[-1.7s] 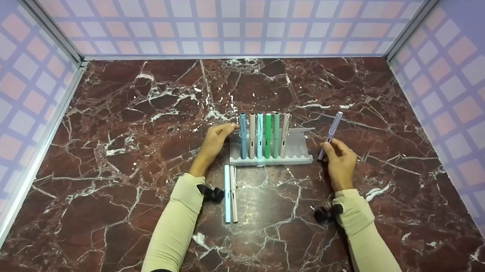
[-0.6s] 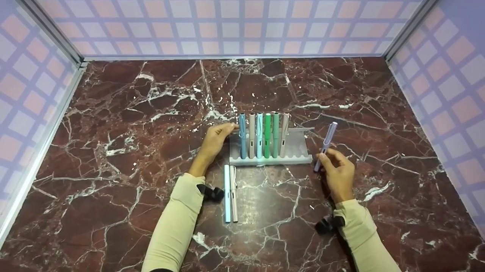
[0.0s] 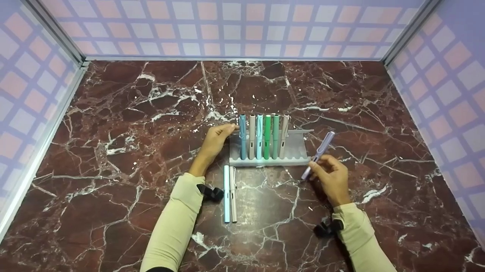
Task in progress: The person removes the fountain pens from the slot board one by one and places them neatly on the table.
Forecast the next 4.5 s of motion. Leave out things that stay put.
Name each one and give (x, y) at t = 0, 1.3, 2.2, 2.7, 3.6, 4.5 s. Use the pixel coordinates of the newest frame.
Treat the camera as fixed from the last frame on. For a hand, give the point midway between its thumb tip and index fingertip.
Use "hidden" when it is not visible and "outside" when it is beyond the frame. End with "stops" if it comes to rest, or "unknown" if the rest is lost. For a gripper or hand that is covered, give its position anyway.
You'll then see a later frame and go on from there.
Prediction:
purple fountain pen: (318, 156) (286, 165) (248, 167) (247, 169) (243, 192) (241, 193)
right hand: (308, 159) (278, 170) (243, 172) (243, 175) (238, 199) (238, 199)

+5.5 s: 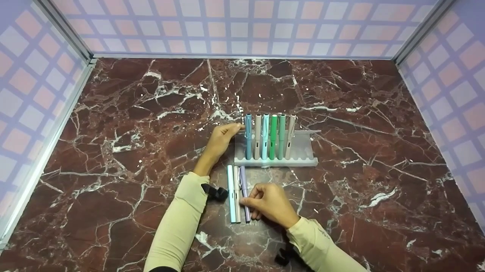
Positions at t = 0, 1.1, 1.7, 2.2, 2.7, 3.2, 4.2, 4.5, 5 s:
beige fountain pen: (290, 137) (290, 137) (290, 137) (290, 137) (290, 137) (294, 138) (309, 135) (313, 136) (317, 136)
right hand: (242, 199) (269, 162) (287, 140) (285, 143) (285, 143) (287, 143) (300, 141) (303, 141) (307, 140)

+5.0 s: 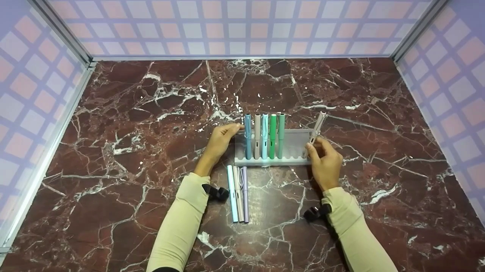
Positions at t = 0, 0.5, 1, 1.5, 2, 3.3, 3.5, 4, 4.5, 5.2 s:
beige fountain pen: (316, 134) (320, 135) (325, 135) (327, 137) (329, 140) (327, 154) (323, 157) (308, 166) (283, 182) (266, 196)
right hand: (306, 139) (311, 139) (316, 140) (318, 142) (319, 145) (316, 158) (313, 161) (298, 171) (276, 187) (261, 203)

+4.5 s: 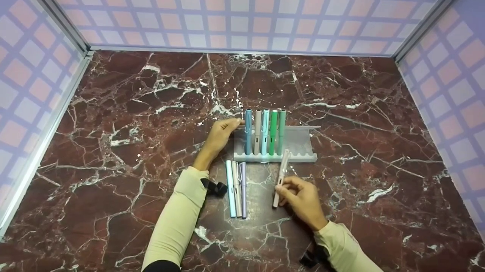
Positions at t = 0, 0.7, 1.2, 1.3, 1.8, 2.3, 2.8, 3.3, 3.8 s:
beige fountain pen: (281, 178) (264, 192) (261, 194) (260, 193) (250, 191) stops
sage green fountain pen: (281, 133) (281, 133) (281, 133) (281, 133) (281, 133) (281, 133) (281, 133) (282, 133) (295, 134)
right hand: (274, 184) (259, 199) (256, 200) (255, 200) (251, 196) (270, 163) (279, 143) (278, 148) (284, 147)

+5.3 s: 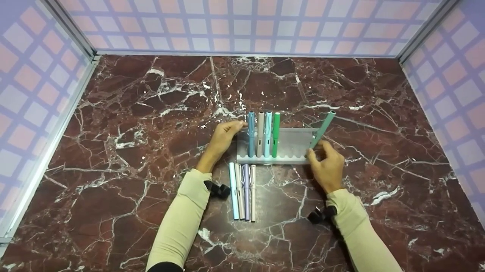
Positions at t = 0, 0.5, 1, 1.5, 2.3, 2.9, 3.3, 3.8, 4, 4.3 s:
sage green fountain pen: (321, 133) (336, 133) (348, 138) (344, 137) (342, 155) (338, 166) (325, 167) (299, 169) (293, 168) (287, 168)
right hand: (308, 144) (322, 145) (331, 145) (330, 141) (331, 159) (328, 169) (316, 171) (293, 173) (286, 173) (280, 171)

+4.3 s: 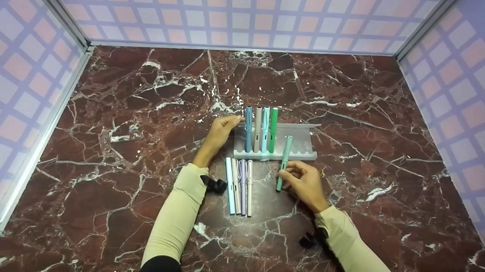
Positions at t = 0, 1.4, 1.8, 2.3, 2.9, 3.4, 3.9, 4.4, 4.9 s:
sage green fountain pen: (284, 163) (261, 161) (262, 169) (258, 188) stops
right hand: (277, 167) (255, 166) (257, 174) (255, 193) (255, 195) (255, 188) (263, 174) (273, 157) (271, 138)

